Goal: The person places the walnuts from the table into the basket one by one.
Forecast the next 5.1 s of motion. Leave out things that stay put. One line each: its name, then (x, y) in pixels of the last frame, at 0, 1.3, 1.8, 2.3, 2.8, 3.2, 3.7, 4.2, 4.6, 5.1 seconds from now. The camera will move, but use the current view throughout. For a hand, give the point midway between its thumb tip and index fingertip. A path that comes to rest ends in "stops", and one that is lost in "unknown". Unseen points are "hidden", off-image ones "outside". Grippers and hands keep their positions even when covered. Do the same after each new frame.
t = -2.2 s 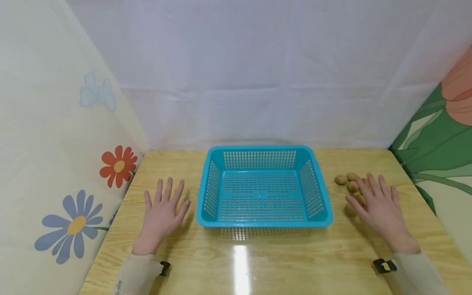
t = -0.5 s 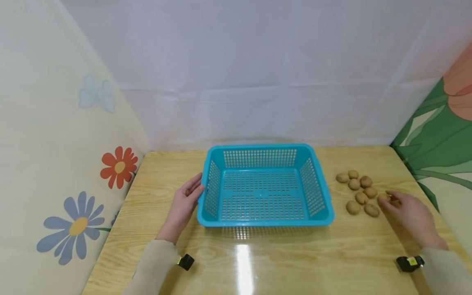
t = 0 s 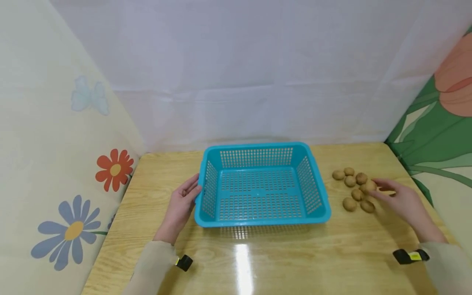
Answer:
brown walnut: (370, 186) (250, 163) (231, 174) (228, 179) stops
right hand: (362, 185) (242, 164) (221, 174) (220, 178) (227, 171) (244, 166) (280, 165) (321, 168) (348, 174) (355, 176)

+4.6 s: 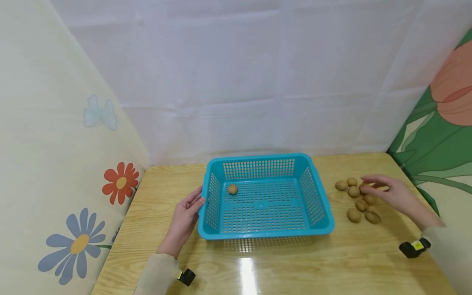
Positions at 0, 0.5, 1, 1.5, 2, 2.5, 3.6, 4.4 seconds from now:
brown walnut: (364, 188) (364, 188) (364, 188) (363, 183) (345, 176) (320, 169) (253, 177) (242, 188)
right hand: (354, 184) (360, 185) (358, 184) (356, 180) (339, 173) (312, 166) (244, 176) (231, 186)

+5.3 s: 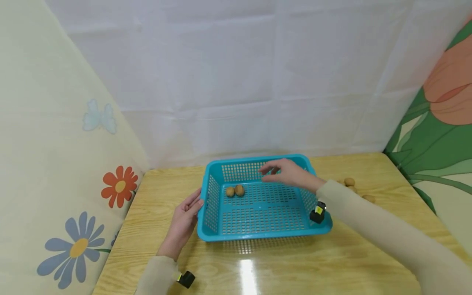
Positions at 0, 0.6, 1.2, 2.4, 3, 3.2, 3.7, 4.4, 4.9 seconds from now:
brown walnut: (369, 198) hidden hidden (366, 200) (367, 197) (365, 193) (347, 184) (294, 174) (265, 175)
right hand: (253, 176) (290, 176) (332, 183) (358, 198) (360, 196) (358, 192) (339, 182) (287, 174) (256, 175)

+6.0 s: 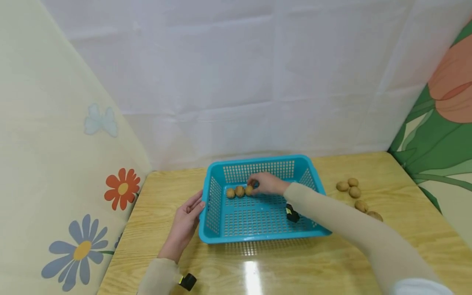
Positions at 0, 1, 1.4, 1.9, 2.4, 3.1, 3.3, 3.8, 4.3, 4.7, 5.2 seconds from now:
brown walnut: (375, 216) (375, 216) (375, 216) (375, 216) (375, 216) (375, 216) (374, 217) (370, 208) (353, 191) (336, 182) (304, 174)
right hand: (241, 190) (262, 175) (290, 171) (324, 178) (357, 199) (364, 215) (363, 217) (363, 207) (346, 188) (327, 180) (296, 174)

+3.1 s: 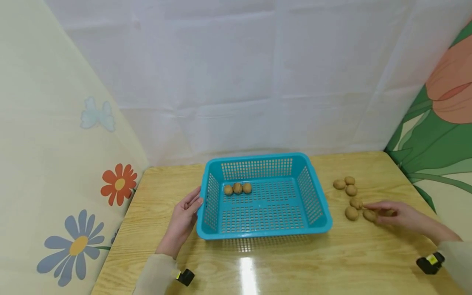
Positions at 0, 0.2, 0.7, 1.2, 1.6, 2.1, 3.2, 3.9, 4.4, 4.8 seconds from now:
brown walnut: (370, 215) (370, 215) (367, 206) (351, 189) (334, 180) (303, 172) (263, 177) (256, 187) stops
right hand: (360, 213) (360, 214) (360, 205) (344, 186) (325, 178) (294, 172) (252, 178) (246, 185) (256, 176) (283, 173)

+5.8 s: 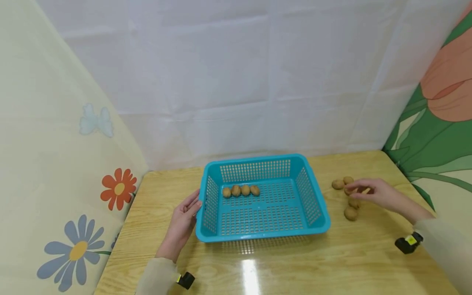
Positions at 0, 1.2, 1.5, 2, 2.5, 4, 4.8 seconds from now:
brown walnut: (353, 202) (354, 201) (353, 196) (340, 187) (315, 177) (239, 195) (229, 201)
right hand: (340, 192) (346, 201) (345, 194) (332, 185) (306, 177) (229, 195) (220, 201)

